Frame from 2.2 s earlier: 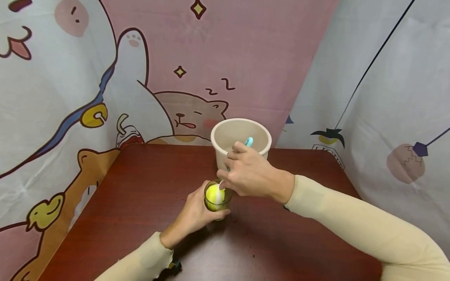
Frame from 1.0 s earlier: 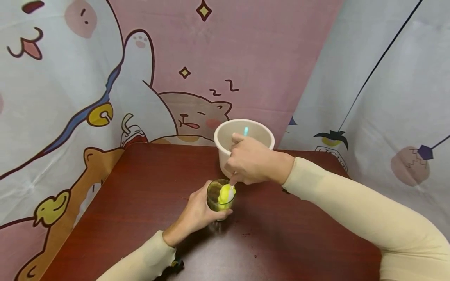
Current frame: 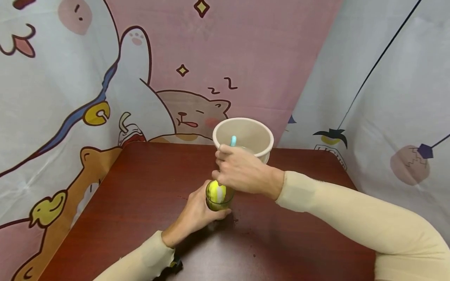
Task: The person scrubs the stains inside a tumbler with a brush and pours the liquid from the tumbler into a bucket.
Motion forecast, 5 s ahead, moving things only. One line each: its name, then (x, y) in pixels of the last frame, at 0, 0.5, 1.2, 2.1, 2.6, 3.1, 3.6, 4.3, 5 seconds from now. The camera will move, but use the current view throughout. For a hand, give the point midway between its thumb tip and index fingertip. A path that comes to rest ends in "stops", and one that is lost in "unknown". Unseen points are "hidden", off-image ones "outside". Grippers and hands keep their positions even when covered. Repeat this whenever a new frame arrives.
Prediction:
yellow sponge brush with teal handle: (220, 187) (228, 188) (227, 186) (223, 187) (228, 186) (222, 187) (223, 184) (231, 185) (231, 180)
right hand: (229, 172) (237, 182) (238, 183) (233, 171) (241, 184) (236, 179) (239, 172) (241, 187) (239, 179)

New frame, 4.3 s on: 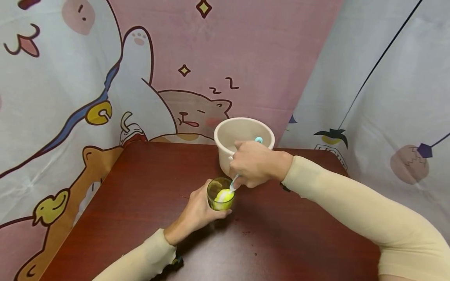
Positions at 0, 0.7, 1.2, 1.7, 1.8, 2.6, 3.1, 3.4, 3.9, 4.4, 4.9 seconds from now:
yellow sponge brush with teal handle: (233, 184) (232, 179) (232, 181) (233, 181) (233, 181) (232, 181) (234, 178) (239, 173) (248, 176) (251, 180) (258, 182)
right hand: (242, 186) (241, 178) (241, 181) (242, 180) (243, 179) (243, 179) (245, 176) (248, 172) (260, 175) (264, 183) (270, 186)

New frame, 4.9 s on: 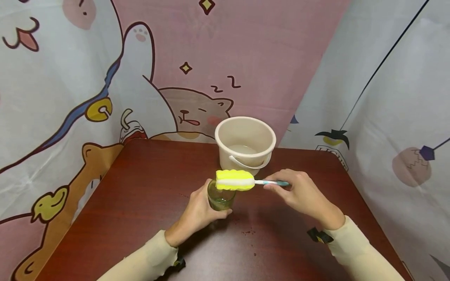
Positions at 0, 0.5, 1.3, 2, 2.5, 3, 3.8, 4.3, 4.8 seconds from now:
yellow sponge brush with teal handle: (259, 182) (272, 184) (280, 191) (281, 194) stops
right hand: (271, 187) (283, 189) (290, 198) (291, 198) (291, 200) (290, 198) (283, 175) (283, 152) (272, 138)

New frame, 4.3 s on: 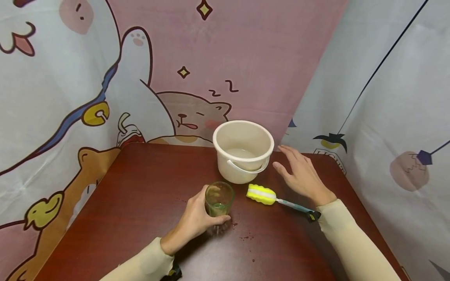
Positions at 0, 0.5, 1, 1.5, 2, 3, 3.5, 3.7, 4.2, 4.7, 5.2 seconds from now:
green glass tumbler: (219, 202) (219, 202) (219, 202) (219, 202) (218, 202) (201, 168) (201, 140) (203, 132) (208, 123) (212, 122) (213, 122)
left hand: (229, 204) (229, 204) (229, 205) (228, 205) (227, 204) (208, 168) (209, 142) (210, 136) (214, 126) (218, 125) (218, 123)
right hand: (281, 156) (270, 142) (264, 137) stops

